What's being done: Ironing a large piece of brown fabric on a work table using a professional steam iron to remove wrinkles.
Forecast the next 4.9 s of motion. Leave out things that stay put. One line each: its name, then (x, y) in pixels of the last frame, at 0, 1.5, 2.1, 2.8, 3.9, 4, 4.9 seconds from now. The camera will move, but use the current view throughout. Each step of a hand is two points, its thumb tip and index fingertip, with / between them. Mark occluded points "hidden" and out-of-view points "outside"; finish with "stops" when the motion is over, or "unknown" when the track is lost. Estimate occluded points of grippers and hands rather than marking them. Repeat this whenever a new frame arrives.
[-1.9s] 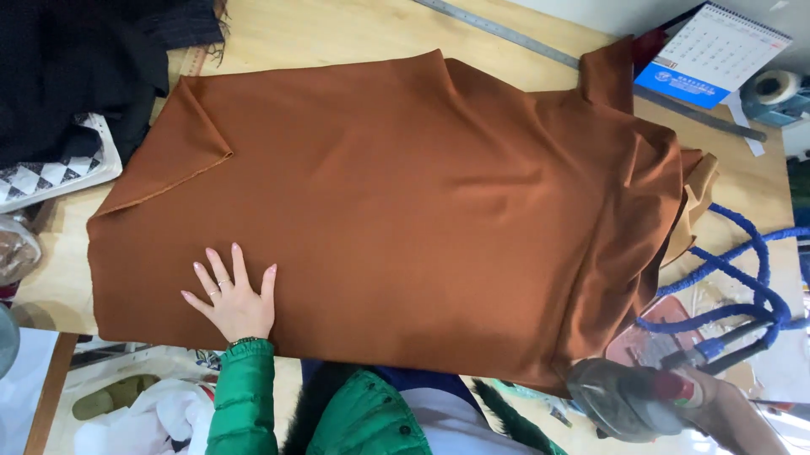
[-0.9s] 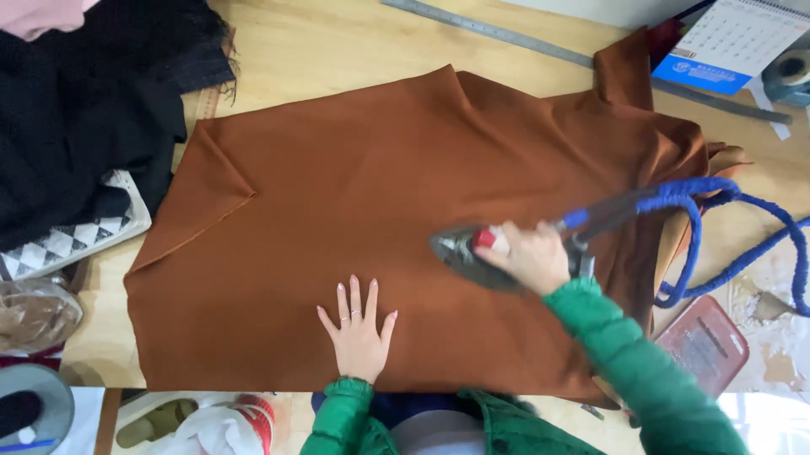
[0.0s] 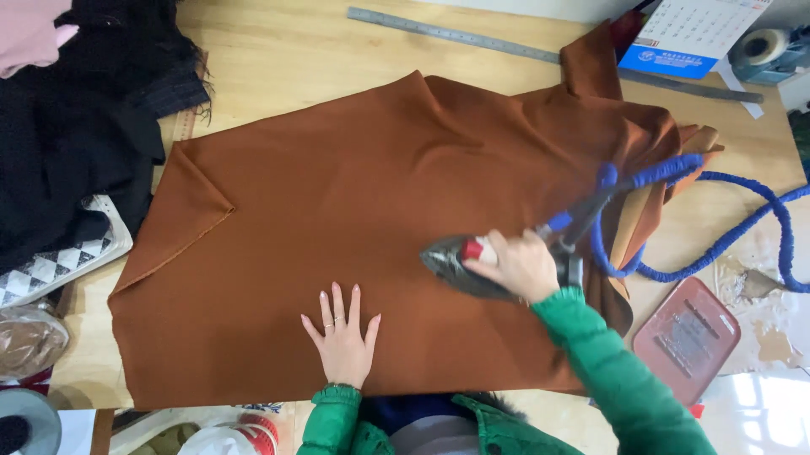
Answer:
steam iron with red handle: (497, 267) (509, 287) (503, 280) (462, 139) (449, 284) (431, 289) (350, 165)
left hand: (377, 316)/(356, 287) (373, 320)/(353, 293) (378, 314)/(357, 286) (424, 337)/(408, 304) (284, 276)/(259, 245) (271, 273)/(249, 243) (230, 230)/(203, 207)
right hand: (467, 260)/(495, 245) (568, 45)/(592, 24) (471, 287)/(487, 269) (424, 105)/(456, 107) (404, 305)/(424, 276) (381, 307)/(407, 284) (294, 138)/(331, 129)

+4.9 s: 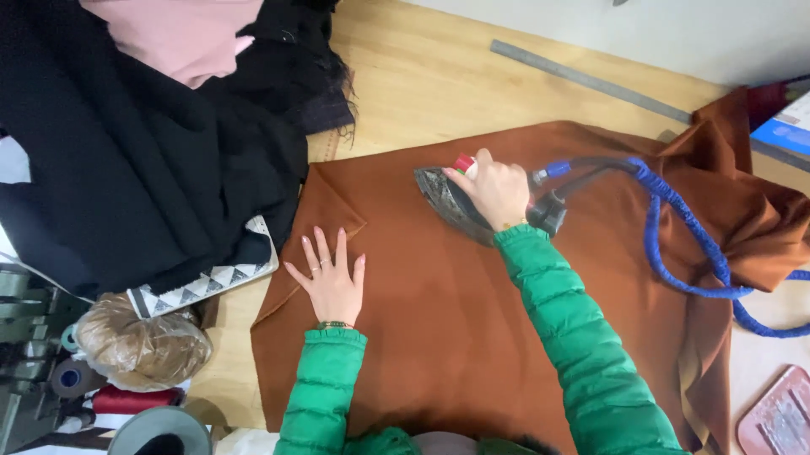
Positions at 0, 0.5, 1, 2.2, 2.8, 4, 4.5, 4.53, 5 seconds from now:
steam iron with red handle: (481, 202) (484, 194) (474, 223) (487, 245) (542, 216) (524, 160) (523, 263) (523, 277) (573, 330)
left hand: (363, 255)/(341, 229) outside unknown
right hand: (446, 175)/(483, 171) (445, 170)/(484, 164) (432, 204)/(471, 194) (449, 243)/(482, 224) (509, 220)/(541, 191) (492, 145)/(523, 131) (489, 264)/(522, 244) (489, 279)/(522, 258) (541, 339)/(572, 319)

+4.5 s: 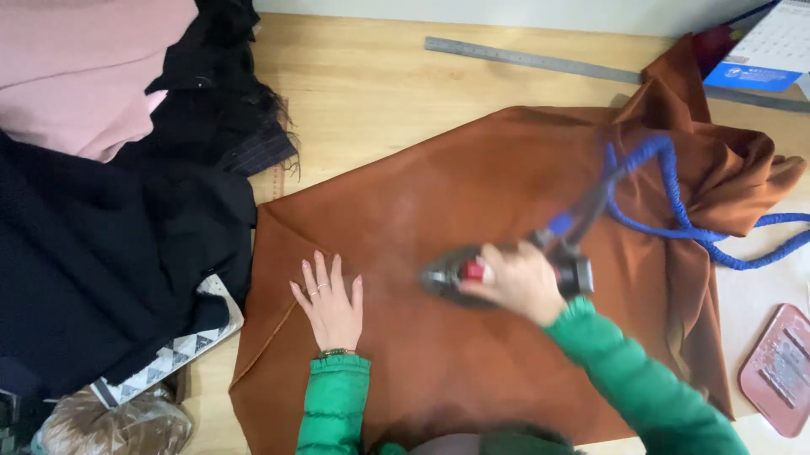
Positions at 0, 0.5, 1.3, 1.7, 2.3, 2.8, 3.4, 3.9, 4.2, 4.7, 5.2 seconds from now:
steam iron with red handle: (500, 277) (563, 317) (532, 140) (533, 138) (475, 184) (390, 208) (445, 193) (480, 168) (473, 177) (395, 242) (374, 216)
left hand: (359, 277)/(337, 256) (354, 278)/(335, 256) (353, 280)/(336, 258) (354, 281)/(336, 258) (356, 281)/(339, 258) (354, 281)/(337, 257) (353, 282)/(338, 258) (352, 281)/(337, 259) (353, 281)/(336, 258) (345, 277)/(296, 270) (336, 281)/(278, 280)
right hand: (462, 291)/(491, 263) (526, 340)/(555, 313) (497, 128)/(532, 116) (496, 132)/(530, 109) (436, 187)/(467, 159) (343, 204)/(375, 181) (401, 181)/(435, 162) (443, 154)/(475, 136) (434, 169)/(468, 149) (349, 244)/(383, 223) (325, 210)/(360, 191)

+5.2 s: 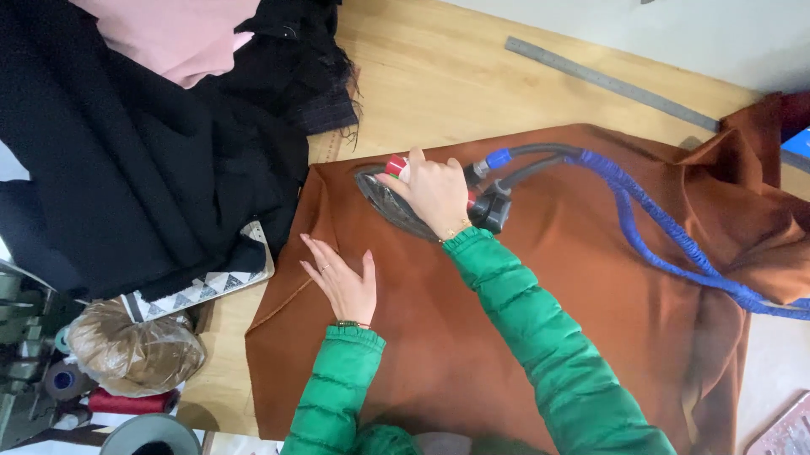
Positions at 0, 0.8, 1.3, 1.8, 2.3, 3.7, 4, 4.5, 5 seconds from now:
steam iron with red handle: (424, 198) (523, 370) (579, 243) (557, 166) (557, 173) (528, 184) (524, 175) (487, 211) (460, 186)
left hand: (369, 254)/(316, 238) (356, 256)/(322, 240) (370, 252)/(328, 238) (366, 253)/(324, 244) (366, 255)/(315, 245) (374, 255)/(341, 230) (378, 253)/(354, 230) stops
right hand: (379, 182)/(416, 171) (478, 400)/(506, 375) (537, 245)/(573, 224) (521, 155)/(558, 141) (519, 163)/(555, 147) (490, 177)/(527, 156) (487, 166)/(522, 148) (448, 205)/(481, 183) (419, 177)/(456, 160)

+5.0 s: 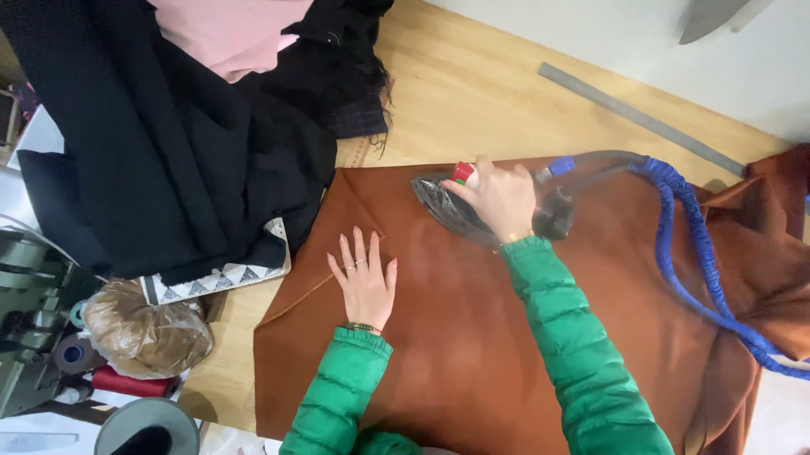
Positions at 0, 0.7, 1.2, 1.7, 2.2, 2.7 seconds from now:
steam iron with red handle: (483, 203) (490, 218) (528, 360) outside outside outside
left hand: (395, 259)/(374, 233) (395, 259)/(374, 233) (395, 260)/(374, 236) (408, 295)/(383, 258) (450, 410)/(435, 377) (446, 411)/(427, 386)
right hand: (444, 190)/(482, 177) (447, 199)/(484, 183) (475, 342)/(510, 320) (509, 449)/(546, 436) outside outside

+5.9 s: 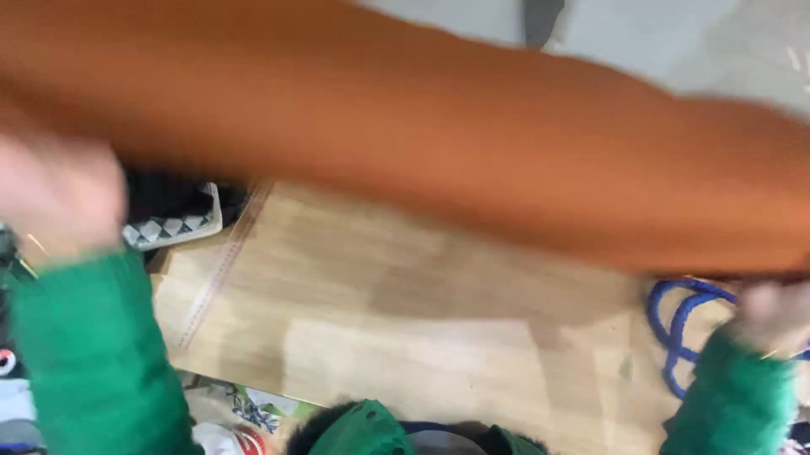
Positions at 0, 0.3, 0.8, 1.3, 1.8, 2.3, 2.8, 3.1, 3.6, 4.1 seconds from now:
steam iron with red handle: hidden (734, 440) (734, 440) (734, 440) (734, 440) (734, 440) (752, 454) (716, 444) (487, 329) (452, 277)
large brown fabric: (418, 133) (396, 183) (397, 208) (401, 212) (407, 223) (398, 222) stops
left hand: (132, 122)/(152, 106) (194, 222)/(211, 214) (222, 288)/(214, 300) (389, 304)/(391, 290) (309, 265)/(296, 242) (326, 321)/(300, 295) (419, 374)/(421, 341) (421, 375)/(426, 355) (419, 370)/(421, 362) (416, 370)/(419, 365)

